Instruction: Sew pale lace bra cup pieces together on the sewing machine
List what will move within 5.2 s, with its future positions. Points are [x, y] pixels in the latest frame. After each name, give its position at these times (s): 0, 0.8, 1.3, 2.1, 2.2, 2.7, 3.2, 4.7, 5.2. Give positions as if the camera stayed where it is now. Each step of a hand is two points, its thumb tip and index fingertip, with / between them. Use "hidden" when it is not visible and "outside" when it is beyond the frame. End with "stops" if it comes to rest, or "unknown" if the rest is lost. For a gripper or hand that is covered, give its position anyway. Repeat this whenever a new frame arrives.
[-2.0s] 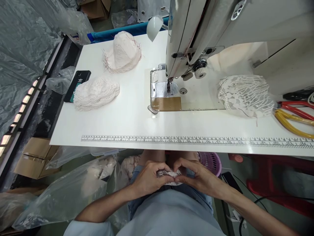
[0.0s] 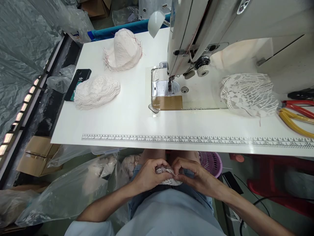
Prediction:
pale lace and mesh bra cup piece: [169, 176] [172, 177] [174, 175] [176, 174] [176, 173] [173, 170] [175, 169] [164, 102] [164, 98]
left hand: [173, 174]/[173, 172] [176, 177]/[173, 174] [174, 176]/[170, 177] [175, 176]/[172, 177] [175, 174]/[173, 175] [177, 176]/[172, 172] [172, 167]/[170, 169] unknown
right hand: [175, 176]/[177, 178] [175, 169]/[179, 172] [176, 178]/[175, 169] [176, 181]/[178, 183] [175, 178]/[179, 181] [177, 174]/[183, 178] [178, 169]/[181, 175] [185, 98]/[171, 101] [185, 97]/[170, 96]

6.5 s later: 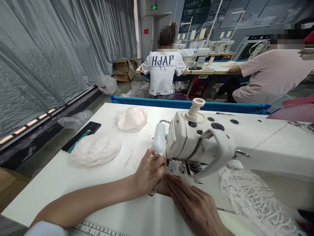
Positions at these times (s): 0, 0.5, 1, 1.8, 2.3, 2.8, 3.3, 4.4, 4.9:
pale lace and mesh bra cup piece: [159, 168] [156, 167] outside hidden outside outside outside outside outside
left hand: [162, 165]/[162, 171] [159, 151]/[160, 152] outside unknown
right hand: [177, 191]/[168, 181] [178, 192]/[170, 183] outside unknown

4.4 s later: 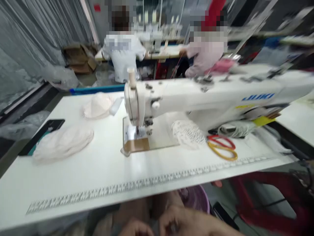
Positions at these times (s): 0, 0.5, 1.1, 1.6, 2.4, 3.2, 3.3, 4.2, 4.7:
right hand: outside outside outside outside outside outside outside [157, 234]/[156, 235] [156, 222]/[158, 230]

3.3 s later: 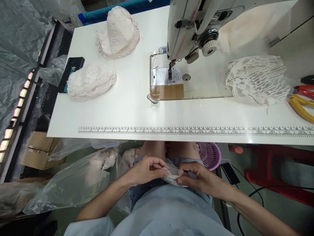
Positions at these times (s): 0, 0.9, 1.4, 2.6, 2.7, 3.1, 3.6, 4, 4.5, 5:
pale lace and mesh bra cup piece: [172, 176] [172, 169] [174, 171] [174, 172] [173, 172] [174, 171] [174, 171] [173, 173] [175, 175] [179, 174]
left hand: [170, 174]/[170, 172] [178, 171]/[174, 172] [177, 172]/[176, 174] [179, 172]/[176, 171] [180, 172]/[177, 171] [183, 172]/[180, 172] [180, 170]/[181, 170] [181, 173]/[178, 171] [181, 176]/[180, 175] [184, 177]/[181, 172]
right hand: [175, 180]/[181, 183] [181, 169]/[179, 169] [181, 162]/[182, 166] [186, 166]/[183, 167] [185, 168]/[181, 167] [182, 169]/[180, 171] [184, 169]/[181, 163] [184, 166]/[183, 170] [192, 172]/[193, 180] [210, 166]/[203, 167]

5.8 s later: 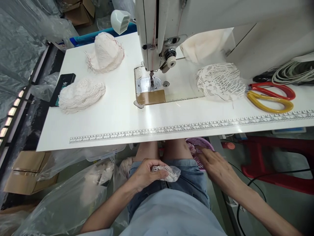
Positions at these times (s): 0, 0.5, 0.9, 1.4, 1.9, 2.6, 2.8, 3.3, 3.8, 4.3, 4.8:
pale lace and mesh bra cup piece: [168, 172] [169, 179] [172, 185] [165, 183] [164, 179] [163, 180] [164, 180] [165, 180] [166, 180] [164, 176] [165, 178]
left hand: [172, 174]/[170, 171] [167, 178]/[164, 177] [171, 183]/[169, 177] [167, 189]/[165, 175] [165, 181]/[164, 181] [166, 180]/[163, 182] [166, 181]/[163, 181] [167, 180]/[165, 177] [167, 180]/[166, 178] [162, 174]/[162, 177] [161, 174]/[162, 179]
right hand: [201, 157]/[194, 155] [175, 190]/[178, 189] [177, 194]/[180, 195] [168, 187]/[175, 188] [168, 181]/[166, 174] [166, 179]/[165, 180] [169, 178]/[168, 184] [168, 176]/[170, 179] [167, 176]/[171, 178] [169, 178]/[168, 172] [164, 180]/[170, 182]

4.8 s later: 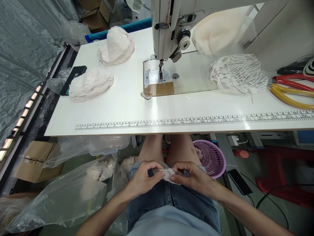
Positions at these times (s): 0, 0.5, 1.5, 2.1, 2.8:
pale lace and mesh bra cup piece: [170, 175] [168, 171] [171, 174] [171, 170] [145, 147]
left hand: [165, 171]/[166, 176] [165, 168]/[163, 173] [171, 172]/[166, 172] [170, 166]/[171, 169] [145, 124]/[146, 127]
right hand: [169, 176]/[175, 181] [172, 176]/[174, 180] [173, 180]/[179, 183] [171, 168]/[177, 174] [153, 131]/[164, 139]

